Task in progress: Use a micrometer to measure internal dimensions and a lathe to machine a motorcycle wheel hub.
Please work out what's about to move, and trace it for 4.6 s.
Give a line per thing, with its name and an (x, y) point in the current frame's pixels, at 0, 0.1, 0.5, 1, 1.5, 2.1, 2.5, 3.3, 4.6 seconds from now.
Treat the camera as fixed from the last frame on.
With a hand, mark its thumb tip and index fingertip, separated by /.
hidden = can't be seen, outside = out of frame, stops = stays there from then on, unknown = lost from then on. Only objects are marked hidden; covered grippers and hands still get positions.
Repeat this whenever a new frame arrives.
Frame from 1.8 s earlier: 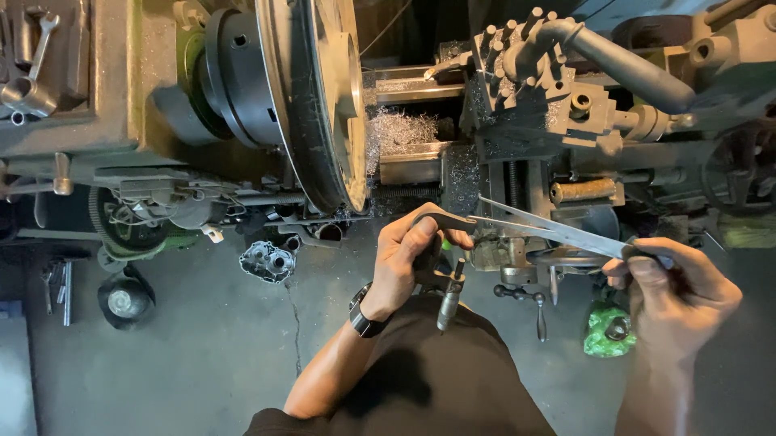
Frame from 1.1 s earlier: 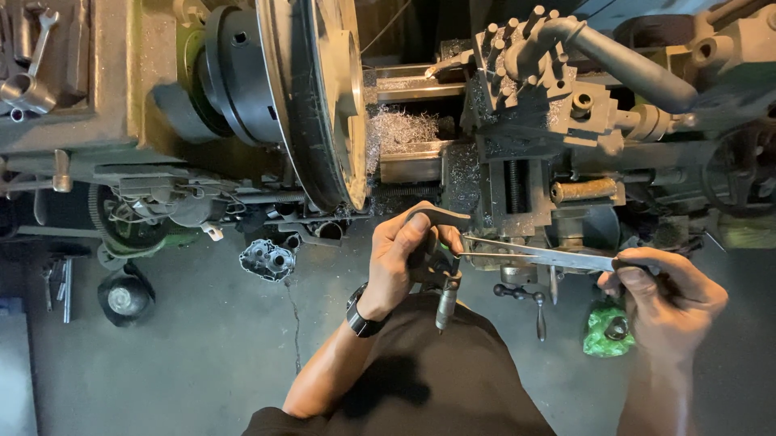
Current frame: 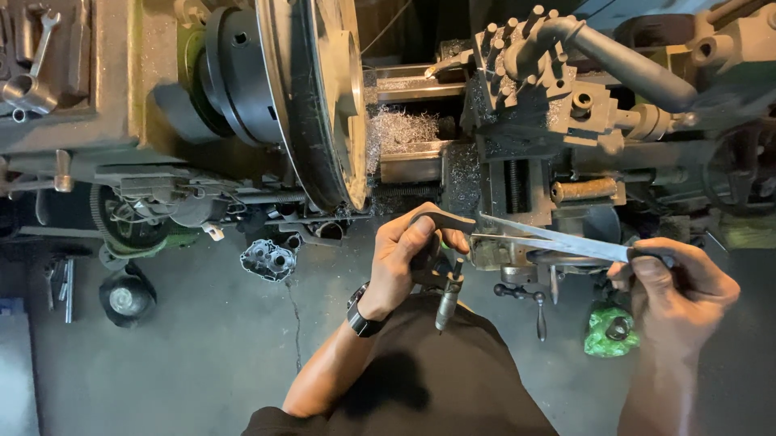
steel inside calipers: (565, 243) (563, 245) (556, 255) (553, 254) (564, 244) (553, 255) (552, 254) (564, 247) (565, 251)
right hand: (637, 257)/(637, 250) (634, 259)/(634, 250) (625, 265)/(628, 259) (618, 257)/(615, 254) (637, 258)/(635, 251) (623, 264)/(622, 258) (618, 259)/(615, 255) (638, 257)/(633, 253) (637, 266)/(634, 259)

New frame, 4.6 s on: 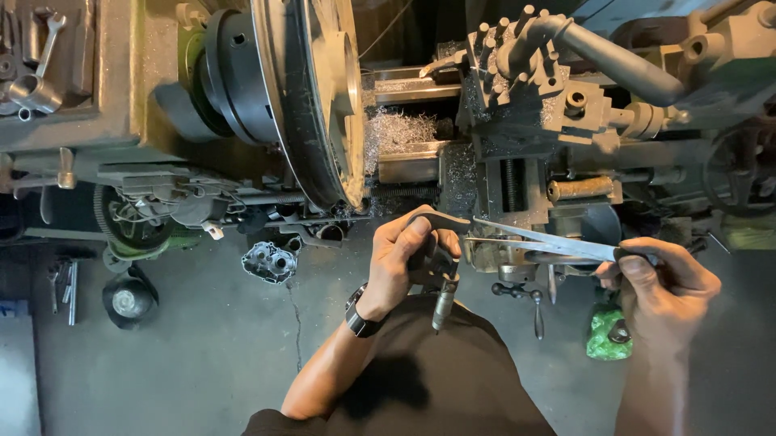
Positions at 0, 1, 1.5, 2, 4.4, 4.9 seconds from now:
outside micrometer: (434, 268) (433, 271) (432, 271) (431, 270) outside (93, 31)
steel inside calipers: (558, 245) (548, 256) (548, 256) (547, 256) hidden (387, 184)
left hand: (421, 219)/(449, 233) (418, 223)/(451, 233) (418, 223)/(452, 229) (417, 222)/(447, 236) outside outside
right hand: (628, 258)/(625, 251) (610, 262)/(606, 257) stops

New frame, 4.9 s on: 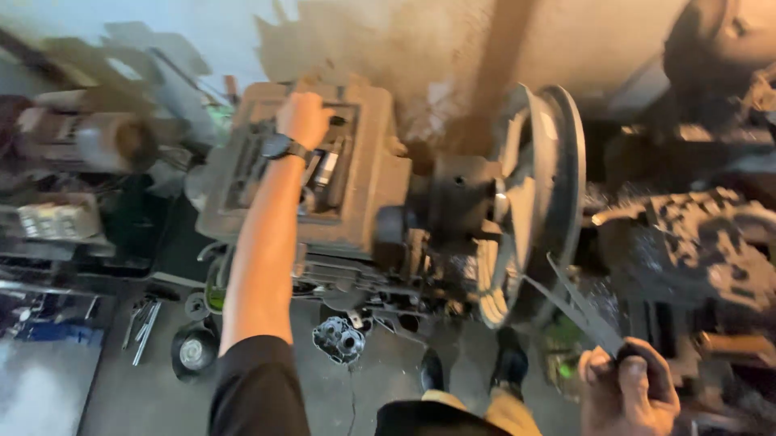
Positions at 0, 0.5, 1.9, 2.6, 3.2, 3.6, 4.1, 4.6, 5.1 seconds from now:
steel inside calipers: (584, 314) (598, 323) (506, 234) (508, 232) (506, 233) (507, 232) (508, 232) (506, 234) (536, 269)
five-spoke motorcycle wheel: (533, 206) (533, 206) (534, 181) (531, 182) (526, 184) (523, 184) (524, 183) (523, 183) (538, 184)
left hand: (333, 113)/(318, 113) (566, 199)/(563, 143) (560, 256)/(574, 242) (558, 260)/(571, 249) (556, 273)/(569, 258) (556, 274)/(567, 260) (556, 275)/(567, 260) (555, 274)/(567, 263) (571, 256)/(581, 240)
right hand: (638, 371)/(629, 352) (628, 314)/(620, 310) (536, 227)/(528, 230) (537, 225)/(529, 227) (535, 224)/(526, 229) (536, 223)/(527, 226) (536, 222)/(526, 226) (536, 225)/(527, 228) (548, 271)/(539, 267)

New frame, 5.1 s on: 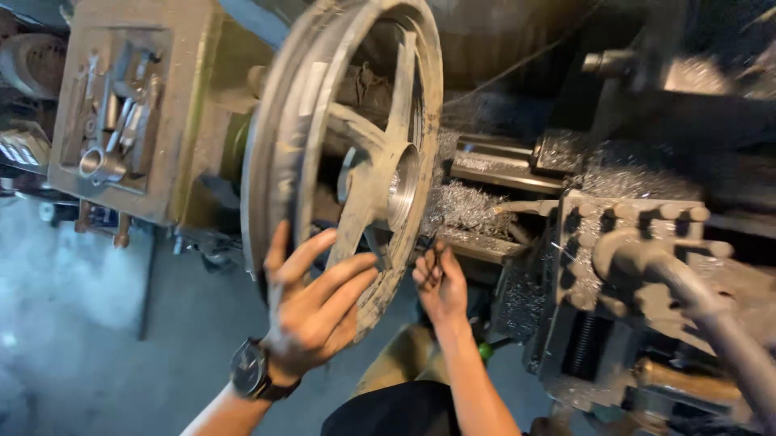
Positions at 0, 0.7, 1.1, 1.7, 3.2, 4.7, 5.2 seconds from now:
steel inside calipers: (434, 252) (182, 312) (107, 315) (97, 272) (232, 353) outside hidden
five-spoke motorcycle wheel: (354, 170) (371, 191) stops
shiny metal bushing: (102, 166) (102, 166) (132, 227) (189, 343) hidden (760, 303) (760, 303)
left hand: (355, 287)/(368, 269) (189, 354)/(209, 338) (133, 326)/(152, 320) (147, 308)/(177, 300) (237, 411)/(272, 415) outside outside/(512, 434)
right hand: (446, 257)/(440, 250) (266, 338)/(258, 331) (120, 178)/(85, 145) (200, 337)/(204, 306) (360, 422)/(362, 384) outside outside

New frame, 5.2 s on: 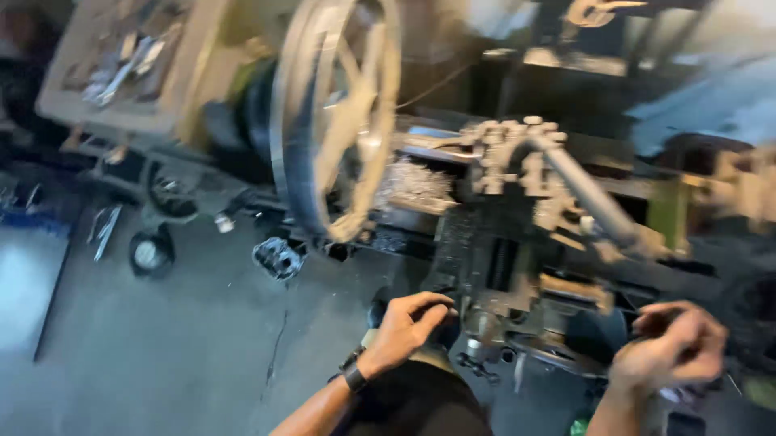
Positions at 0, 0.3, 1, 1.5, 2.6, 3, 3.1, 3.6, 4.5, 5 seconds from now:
lathe carriage handwheel: (555, 352) (555, 352) (555, 352) (555, 352) (538, 349) (539, 350) (543, 349) (538, 345) (516, 348) (520, 345)
cross-slide ball crank handle: (478, 367) (478, 367) (478, 367) (478, 367) (485, 375) (477, 368) (478, 365) (472, 362) (449, 363) (445, 365)
left hand: (442, 309)/(449, 304) (274, 261)/(284, 274) (249, 238)/(249, 238) (386, 305)/(388, 309) (496, 392)/(470, 359) (493, 392)/(469, 360) (492, 391)/(467, 359) (483, 387)/(459, 356) (465, 385)/(435, 355) (462, 377)/(431, 352)
right hand: (695, 307)/(673, 312) (411, 147)/(423, 177) (353, 275)/(356, 270) (579, 383)/(574, 386) (568, 380)/(553, 382) (570, 377)/(555, 381) (539, 380)/(530, 383) (514, 368)/(510, 372) (544, 369)/(552, 371) (557, 363)/(559, 349)

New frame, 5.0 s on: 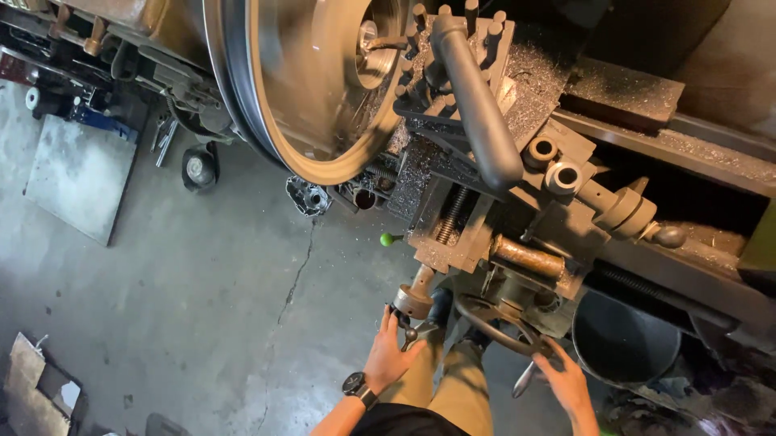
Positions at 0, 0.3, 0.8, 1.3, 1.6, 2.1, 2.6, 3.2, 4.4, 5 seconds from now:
lathe carriage handwheel: (503, 325) (503, 326) (497, 325) (500, 325) (503, 325) (502, 324) (500, 323) (500, 321) (514, 336) (529, 332)
cross-slide ball crank handle: (404, 323) (404, 320) (404, 320) (407, 321) (406, 322) (405, 320) (403, 321) (403, 318) (431, 338) (431, 338)
left hand: (418, 340)/(393, 307) (398, 320)/(394, 294) (397, 321)/(404, 298) (400, 324)/(414, 311) (401, 323)/(414, 311) (400, 320)/(411, 302) (400, 323)/(404, 305) (408, 324)/(390, 311) (506, 384)/(510, 366) (462, 394)/(463, 378)
right hand: (541, 355)/(552, 340) (524, 350)/(538, 342) (504, 342)/(530, 341) (540, 330)/(543, 330) (546, 334)/(545, 340) (547, 333)/(546, 339) (546, 332)/(541, 336) (546, 326)/(539, 328) (518, 359)/(516, 359) (498, 354)/(498, 350)

